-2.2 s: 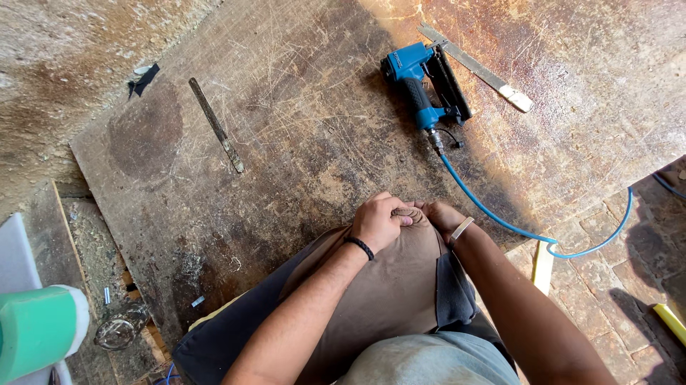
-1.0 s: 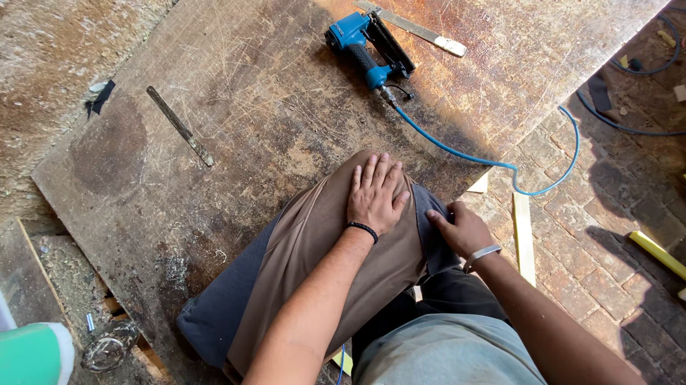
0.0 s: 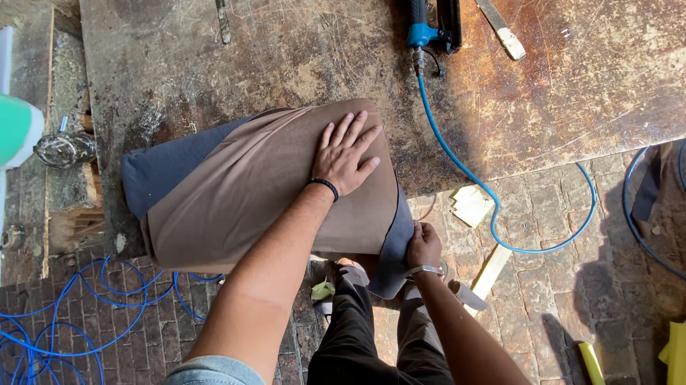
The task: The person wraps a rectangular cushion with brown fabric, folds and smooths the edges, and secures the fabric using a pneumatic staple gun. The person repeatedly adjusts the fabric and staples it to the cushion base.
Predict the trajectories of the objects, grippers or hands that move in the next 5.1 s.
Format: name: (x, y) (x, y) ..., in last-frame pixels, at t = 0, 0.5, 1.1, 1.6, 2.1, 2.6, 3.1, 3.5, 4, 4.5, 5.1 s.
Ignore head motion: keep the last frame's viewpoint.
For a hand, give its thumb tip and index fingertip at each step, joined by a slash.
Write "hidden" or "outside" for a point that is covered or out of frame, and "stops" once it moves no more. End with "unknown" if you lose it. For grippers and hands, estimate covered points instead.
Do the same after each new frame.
brown fabric-covered cushion with wooden base: (270, 190) (265, 187) (303, 199) (302, 203) (298, 210) (295, 210) (274, 201) (284, 198) (264, 207) (256, 204) (278, 189)
left hand: (378, 159)/(380, 123) (377, 163)/(371, 129) (303, 131)/(291, 132) (290, 137)/(285, 143) (274, 157)/(279, 162) (261, 161)/(252, 161) (189, 175)/(182, 167) (180, 153)/(184, 147) (147, 159)/(142, 170) (168, 142)/(174, 145) (217, 141)/(217, 156)
right hand: (415, 211)/(412, 218) (380, 201)/(387, 178) (340, 136)/(355, 104) (354, 122)/(365, 116) (305, 160)/(313, 166) (301, 163)/(303, 164) (234, 161)/(233, 148) (223, 152)/(221, 151) (185, 163)/(189, 161) (195, 177)/(192, 180) (339, 148)/(352, 108)

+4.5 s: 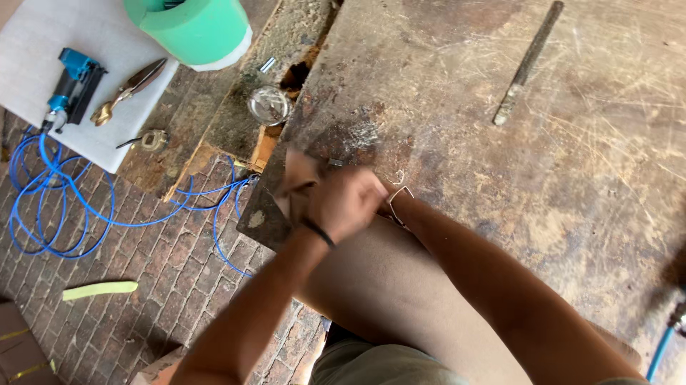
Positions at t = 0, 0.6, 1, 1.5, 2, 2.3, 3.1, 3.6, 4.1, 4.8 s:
brown fabric-covered cushion with wooden base: (407, 294) (437, 298) (424, 284) (429, 277) (422, 277) (431, 284) (428, 290) (403, 296) (392, 355) (538, 190)
left hand: (377, 191)/(377, 193) (408, 205)/(390, 207) (487, 329)/(500, 285) (501, 329)/(522, 291) (501, 315)/(522, 278) (509, 323)/(527, 286) (552, 338)/(571, 303) (368, 300)/(324, 288) (315, 343)/(300, 300) (454, 204)/(481, 178)
right hand: (350, 201)/(340, 197) (536, 327)/(578, 302) (517, 349)/(563, 337) outside/(466, 384) outside outside outside (499, 359)/(484, 315) outside (433, 289)/(499, 270)

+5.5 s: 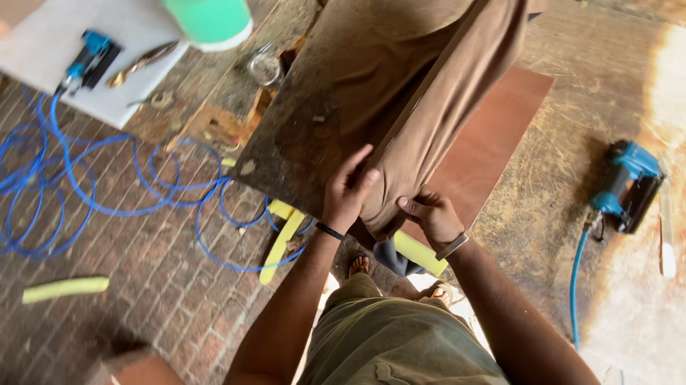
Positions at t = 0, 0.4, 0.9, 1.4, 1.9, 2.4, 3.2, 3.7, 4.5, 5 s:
brown fabric-covered cushion with wooden base: (445, 123) (429, 105) (423, 101) (432, 93) (436, 123) (437, 101) (438, 98) (451, 120) (467, 124) (477, 123)
blue pneumatic staple gun: (627, 184) (627, 184) (627, 184) (627, 184) (627, 184) (614, 170) (449, 213) (481, 187) (543, 113) (543, 113)
left hand: (372, 172)/(361, 147) (381, 206)/(370, 208) (395, 215)/(390, 213) (379, 173)/(350, 136) (381, 185)/(345, 146) (385, 173)/(349, 126) (388, 170)/(351, 131) (450, 129)/(438, 75) outside/(503, 26) outside
right hand: (404, 198)/(399, 195) (381, 185)/(378, 177) (391, 175)/(390, 174) (385, 174)/(388, 176) (549, 178)/(576, 164) (581, 173)/(627, 172) (436, 218)/(423, 192) (467, 208)/(457, 179) (563, 3)/(553, 6) (563, 16)/(545, 21)

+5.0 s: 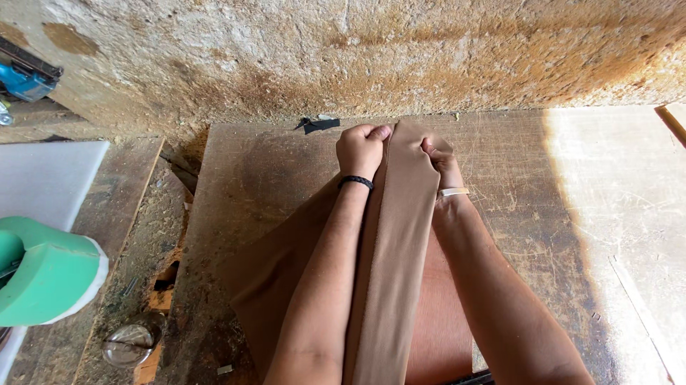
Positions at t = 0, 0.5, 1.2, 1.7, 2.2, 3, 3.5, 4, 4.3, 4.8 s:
brown fabric-covered cushion with wooden base: (394, 267) (375, 281) (367, 293) (359, 310) (345, 326) (338, 320) (340, 323) (353, 328) (355, 332) (379, 328)
blue pneumatic staple gun: (472, 380) (472, 380) (472, 380) (472, 380) outside (471, 275) (478, 313) (443, 292) (449, 361) outside
left hand: (388, 126)/(384, 131) (416, 206)/(385, 142) (408, 202)/(394, 168) (401, 191)/(386, 168) (392, 188)/(367, 170) (389, 190)/(367, 170) (374, 147)/(363, 138) (342, 337)/(313, 280) outside/(299, 359) outside/(329, 347)
right hand: (425, 138)/(410, 142) (415, 146)/(402, 148) (420, 163)/(412, 160) (392, 354)/(409, 347) outside/(403, 383) (427, 251)/(421, 253) (433, 269)/(432, 273) (421, 287)/(427, 273) (416, 337)/(422, 305) (414, 300)/(398, 309)

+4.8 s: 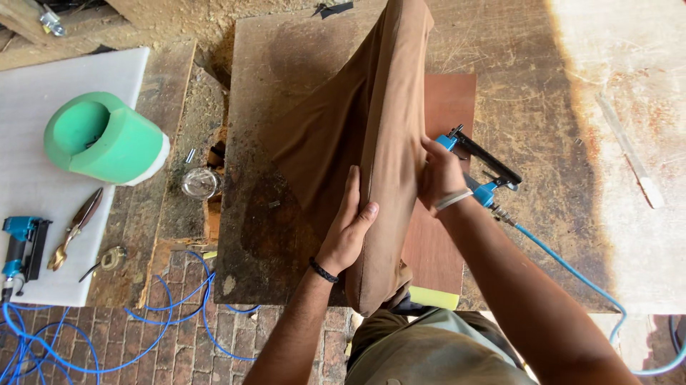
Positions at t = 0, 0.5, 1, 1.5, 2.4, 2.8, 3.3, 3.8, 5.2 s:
brown fabric-covered cushion with wooden base: (394, 155) (380, 148) (375, 149) (371, 150) (373, 152) (374, 162) (381, 161) (379, 164) (362, 168)
blue pneumatic staple gun: (474, 169) (474, 169) (459, 157) (449, 189) (432, 235) (448, 178) (431, 189) (431, 189) (444, 126)
left hand: (373, 204)/(354, 169) (389, 165)/(385, 120) (377, 173)/(379, 135) (368, 179)/(367, 134) (361, 163)/(366, 126) (373, 162)/(344, 119) (393, 107)/(367, 73) (406, 102)/(411, 55) (392, 112)/(373, 53)
right hand: (424, 140)/(410, 150) (398, 126)/(385, 138) (425, 168)/(437, 133) (408, 180)/(414, 184) (411, 238)/(419, 229) (430, 190)/(422, 168) (422, 66)/(406, 80) (414, 63)/(409, 83) (424, 134)/(430, 137)

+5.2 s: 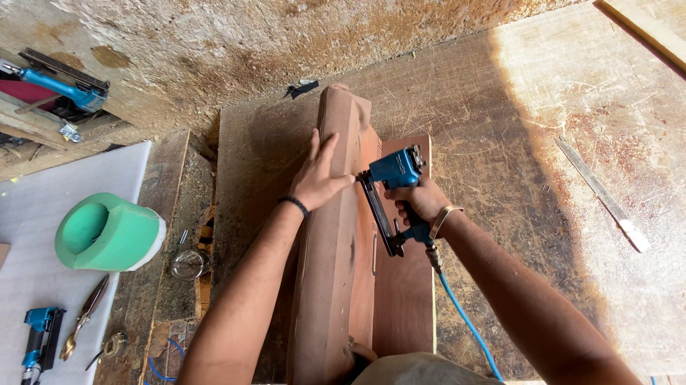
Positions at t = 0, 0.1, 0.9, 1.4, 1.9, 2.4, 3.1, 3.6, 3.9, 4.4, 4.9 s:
brown fabric-covered cushion with wooden base: (334, 235) (332, 240) (338, 233) (345, 227) (353, 223) (364, 222) (346, 221) (346, 224) (343, 215) (291, 152) (249, 265)
blue pneumatic staple gun: (397, 195) (393, 212) (475, 221) (482, 253) stops
left hand: (355, 180)/(332, 129) (342, 174)/(320, 131) (329, 282)/(302, 232) (350, 301)/(313, 244) (362, 284)/(323, 218) (354, 269)/(327, 205) (343, 265)/(309, 212) (343, 267)/(310, 223) (337, 305)/(335, 297) (168, 213)/(224, 164) outside/(188, 316)
right hand: (387, 198)/(394, 200) (385, 213)/(393, 216) (467, 236)/(470, 210) (338, 299)/(322, 274) (334, 149)/(327, 131) (425, 371)/(402, 314) (382, 243)/(374, 209) (438, 186)/(457, 151) (438, 312)/(398, 294) (314, 247)/(308, 196) outside/(226, 318)

